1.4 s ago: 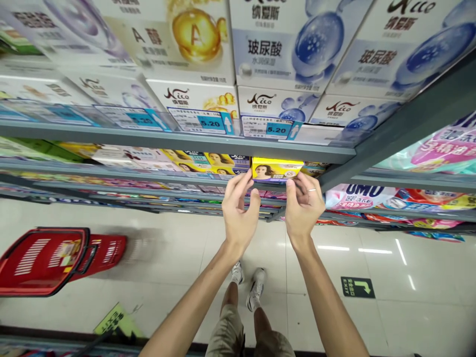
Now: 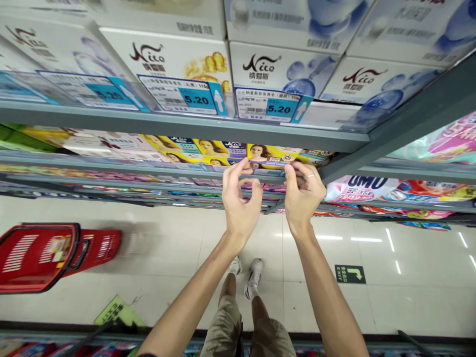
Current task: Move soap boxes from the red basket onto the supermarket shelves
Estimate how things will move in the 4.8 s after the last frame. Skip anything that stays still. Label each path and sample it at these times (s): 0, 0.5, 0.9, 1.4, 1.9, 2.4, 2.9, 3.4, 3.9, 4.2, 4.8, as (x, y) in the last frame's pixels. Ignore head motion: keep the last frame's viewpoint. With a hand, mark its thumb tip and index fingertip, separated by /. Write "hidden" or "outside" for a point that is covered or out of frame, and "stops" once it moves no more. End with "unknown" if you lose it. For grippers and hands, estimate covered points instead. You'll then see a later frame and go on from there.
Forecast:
yellow and purple soap box: (273, 156) (273, 183) (228, 215) (233, 223) (245, 209) (278, 176) (268, 170) (275, 161) (274, 157) stops
left hand: (258, 178)/(251, 159) (265, 194)/(250, 173) (231, 224)/(220, 213) (233, 232)/(225, 220) (240, 221)/(233, 205) (258, 192)/(241, 167) (258, 190)/(242, 181) (255, 185)/(252, 168) (252, 175)/(256, 162) (249, 173)/(255, 160) (248, 171)/(253, 159)
right hand: (290, 167)/(289, 163) (294, 189)/(292, 182) (290, 178)/(279, 157) (294, 177)/(287, 155) (287, 216)/(284, 195) (294, 178)/(288, 166) (288, 172)/(283, 164) (293, 164)/(291, 160) (291, 164)/(292, 161) stops

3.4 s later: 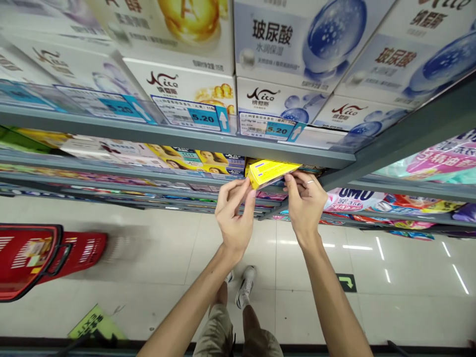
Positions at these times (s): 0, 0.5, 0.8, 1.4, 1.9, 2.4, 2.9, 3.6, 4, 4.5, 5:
left hand: (252, 195)/(250, 179) (250, 185)/(254, 174) (246, 183)/(252, 172) (246, 182)/(251, 171) (243, 179)/(250, 169) (245, 184)/(250, 167) (242, 188)/(250, 167) (243, 190)/(244, 167) (214, 173)/(208, 157) (220, 170)/(212, 149) (229, 168)/(226, 152)
right hand: (288, 176)/(287, 172) (286, 176)/(287, 173) (285, 176)/(287, 174) (284, 177)/(286, 175) (283, 176)/(285, 175) (254, 178)/(286, 169) (253, 176)/(287, 170) (267, 174)/(285, 171) (256, 172)/(291, 168) stops

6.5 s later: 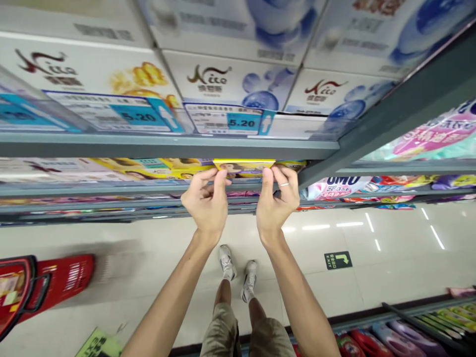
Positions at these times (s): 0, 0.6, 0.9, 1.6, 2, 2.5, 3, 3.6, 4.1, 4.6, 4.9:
yellow and purple soap box: (186, 163) (186, 163) (186, 163) (186, 163) (174, 159) (177, 162) (175, 160) (179, 165) (194, 160) (195, 160) (191, 161)
left hand: (224, 171)/(220, 172) (225, 164)/(220, 170) (213, 197)/(206, 195) (126, 180)/(99, 168) (130, 187)/(83, 177) (147, 187)/(130, 180) (154, 175)/(147, 167) (187, 184)/(187, 163) (216, 167)/(214, 149) (215, 168)/(211, 154) (209, 173)/(207, 151)
right hand: (270, 170)/(267, 166) (269, 167)/(268, 166) (269, 188)/(269, 180) (188, 174)/(198, 155) (168, 162)/(186, 156) (170, 151)/(188, 160) (171, 157)/(183, 157) (227, 180)/(263, 165) (220, 170)/(269, 158) (224, 168)/(270, 155) (224, 170)/(272, 157)

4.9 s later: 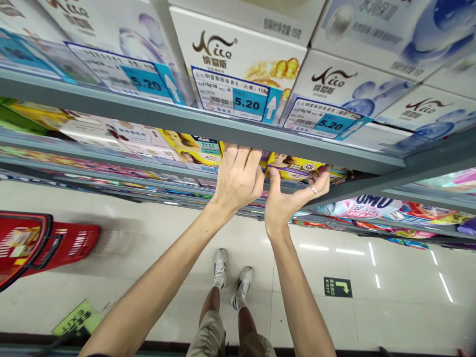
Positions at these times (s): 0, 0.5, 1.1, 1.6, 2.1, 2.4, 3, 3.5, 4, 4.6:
left hand: (257, 168)/(261, 148) (256, 165)/(259, 149) (229, 178)/(220, 157) (230, 178)/(220, 156) (231, 181)/(223, 160) (227, 194)/(233, 188) (208, 183)/(216, 152) (222, 171)/(223, 151) (218, 176)/(221, 149) (211, 156)/(210, 147)
right hand: (277, 168)/(329, 163) (277, 179)/(284, 166) (261, 179)/(263, 165) (247, 181)/(265, 160) (253, 184)/(264, 163) (256, 183)/(264, 157) (261, 174)/(270, 157) (266, 165)/(262, 161) (267, 165)/(263, 161) (267, 184)/(268, 165)

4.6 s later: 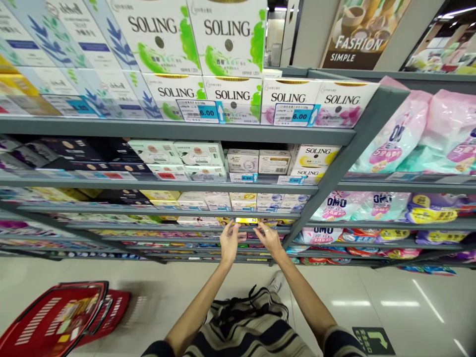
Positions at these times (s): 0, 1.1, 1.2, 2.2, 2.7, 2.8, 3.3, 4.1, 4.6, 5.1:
left hand: (237, 224)/(234, 219) (238, 219)/(238, 218) (238, 220)/(238, 219) (231, 235)/(232, 239) unknown
right hand: (256, 230)/(255, 223) (258, 222)/(256, 221) (258, 221)/(256, 221) (260, 237)/(259, 238) outside outside (287, 293)/(285, 301) (243, 228)/(243, 225) (240, 226)/(241, 224) (240, 223)/(243, 224)

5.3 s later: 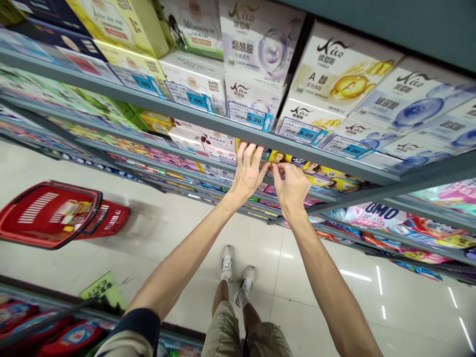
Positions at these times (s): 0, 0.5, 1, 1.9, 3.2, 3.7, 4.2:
left hand: (268, 164)/(263, 147) (268, 189)/(274, 175) (298, 198)/(307, 177) (339, 203)/(339, 186) (343, 206)/(333, 197) (337, 203)/(332, 194) (330, 207)/(328, 196)
right hand: (275, 164)/(276, 169) (316, 190)/(319, 186) (337, 181)/(331, 181) (349, 206)/(349, 195) (356, 193)/(348, 189) unknown

